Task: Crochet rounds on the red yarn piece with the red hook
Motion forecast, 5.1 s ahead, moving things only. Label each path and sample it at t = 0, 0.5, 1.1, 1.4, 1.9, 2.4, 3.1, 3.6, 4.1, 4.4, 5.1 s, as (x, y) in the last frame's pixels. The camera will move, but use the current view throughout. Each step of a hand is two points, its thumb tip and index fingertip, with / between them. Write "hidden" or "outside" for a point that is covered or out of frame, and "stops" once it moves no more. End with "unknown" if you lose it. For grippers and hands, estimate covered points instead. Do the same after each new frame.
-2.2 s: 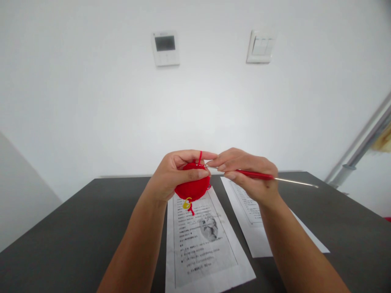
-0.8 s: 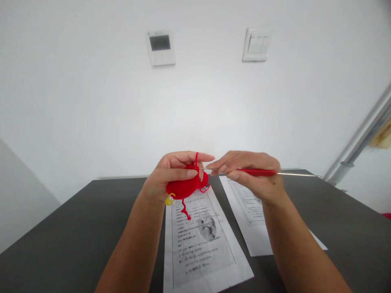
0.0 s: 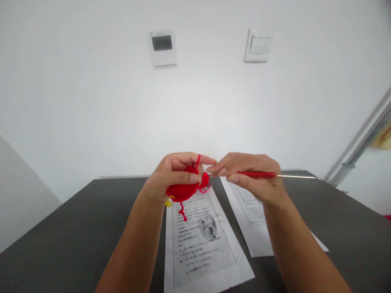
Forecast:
red crocheted round piece with yellow stitch marker: (183, 186) (181, 187) (183, 189) (183, 189) (181, 190) (188, 189) (194, 181) (200, 177) (199, 178) (193, 176) (189, 160)
red-handled crochet hook: hidden hidden hidden (265, 180) (263, 181) hidden (238, 164) (254, 162) (257, 165) (245, 162) (211, 182)
left hand: (203, 180)/(210, 164) (202, 183)/(209, 165) (202, 185)/(210, 170) (203, 187)/(209, 173) (200, 189)/(209, 174) (205, 187)/(203, 179) (208, 174)/(200, 176) (209, 162)/(206, 169) (210, 163)/(202, 174) (201, 160)/(193, 171) (188, 147)/(187, 158)
right hand: (225, 181)/(220, 178) (225, 181)/(220, 181) (229, 187)/(222, 188) (228, 186)/(222, 188) (229, 188)/(224, 193) (230, 175)/(226, 173) (217, 160)/(215, 160) (221, 154)/(220, 156) (220, 157)/(217, 158) (226, 149)/(218, 157) (200, 183)/(208, 193)

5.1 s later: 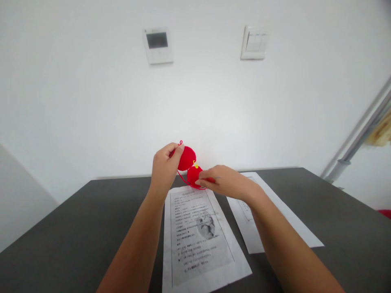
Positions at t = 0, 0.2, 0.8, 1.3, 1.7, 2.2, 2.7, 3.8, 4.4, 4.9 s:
red crocheted round piece with yellow stitch marker: (186, 159) (190, 160) (192, 160) (197, 160) (201, 154) (193, 152) (194, 153) stops
red-handled crochet hook: (208, 180) (198, 194) (204, 219) stops
left hand: (184, 145)/(184, 156) (188, 147)/(186, 159) (189, 148)/(189, 157) (192, 144)/(192, 156) (188, 143)/(185, 138) (196, 147)/(196, 148) (205, 148)/(202, 157) (208, 150)/(203, 155) (206, 152)/(200, 155) (206, 154)/(200, 156)
right hand: (198, 182)/(206, 191) (198, 199)/(199, 201) (205, 150)/(197, 166) (199, 155)/(203, 164) (204, 151)/(208, 161) (205, 149)/(206, 165) (206, 155)/(209, 164) (207, 157)/(210, 166) stops

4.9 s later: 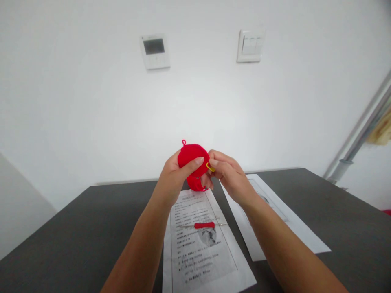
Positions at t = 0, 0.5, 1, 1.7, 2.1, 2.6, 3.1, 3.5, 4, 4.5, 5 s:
red crocheted round piece with yellow stitch marker: (194, 160) (194, 160) (194, 161) (195, 162) (195, 163) (195, 163) (195, 164) (197, 166) stops
left hand: (204, 158)/(198, 160) (204, 159)/(200, 160) (205, 160)/(200, 158) (207, 165)/(201, 162) (207, 164)/(203, 163) (206, 166)/(205, 163) (206, 167)/(205, 163) (209, 169)/(207, 164) stops

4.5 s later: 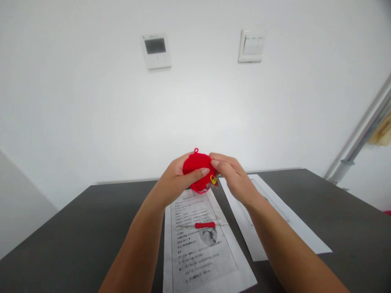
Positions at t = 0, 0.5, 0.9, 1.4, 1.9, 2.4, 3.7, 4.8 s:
red crocheted round piece with yellow stitch marker: (199, 168) (198, 168) (199, 168) (200, 170) (200, 170) (201, 172) (202, 174) (204, 174)
left hand: (211, 170)/(208, 167) (210, 171)/(208, 167) (209, 175)/(207, 169) (210, 175)/(207, 169) (211, 176)/(204, 172) (212, 176)/(206, 172) (213, 183)/(207, 176) (206, 164)/(204, 165)

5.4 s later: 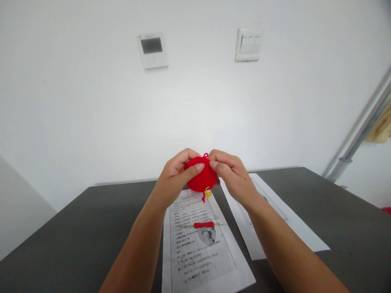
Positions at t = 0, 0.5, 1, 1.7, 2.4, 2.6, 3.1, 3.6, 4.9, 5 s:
red crocheted round piece with yellow stitch marker: (202, 174) (202, 175) (200, 178) (204, 178) (207, 179) stops
left hand: (204, 164)/(202, 165) (206, 165)/(202, 166) (202, 156)/(198, 158) (198, 158)/(200, 160) (200, 161)/(202, 163) (200, 161)/(202, 163) (202, 162)/(203, 163) (200, 158)/(202, 163) (203, 156)/(203, 161) (206, 158)/(205, 162)

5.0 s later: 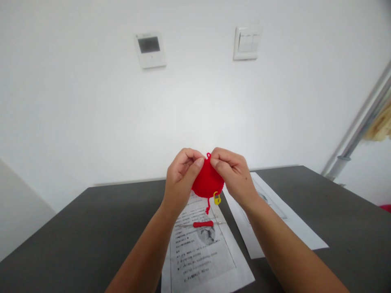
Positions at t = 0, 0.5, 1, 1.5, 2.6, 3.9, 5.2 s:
red crocheted round piece with yellow stitch marker: (208, 178) (206, 178) (206, 180) (207, 180) (204, 177) (202, 179) (202, 184)
left hand: (204, 158)/(203, 162) (205, 161)/(203, 162) (203, 160)/(204, 164) (201, 158)/(203, 167) (203, 160)/(200, 164) (184, 147)/(183, 154) (177, 147)/(184, 155)
right hand: (213, 162)/(217, 174) (209, 161)/(212, 173) (211, 163)/(213, 173) (211, 162)/(214, 173) (209, 159)/(213, 172) (203, 163)/(207, 175) (202, 166)/(204, 176)

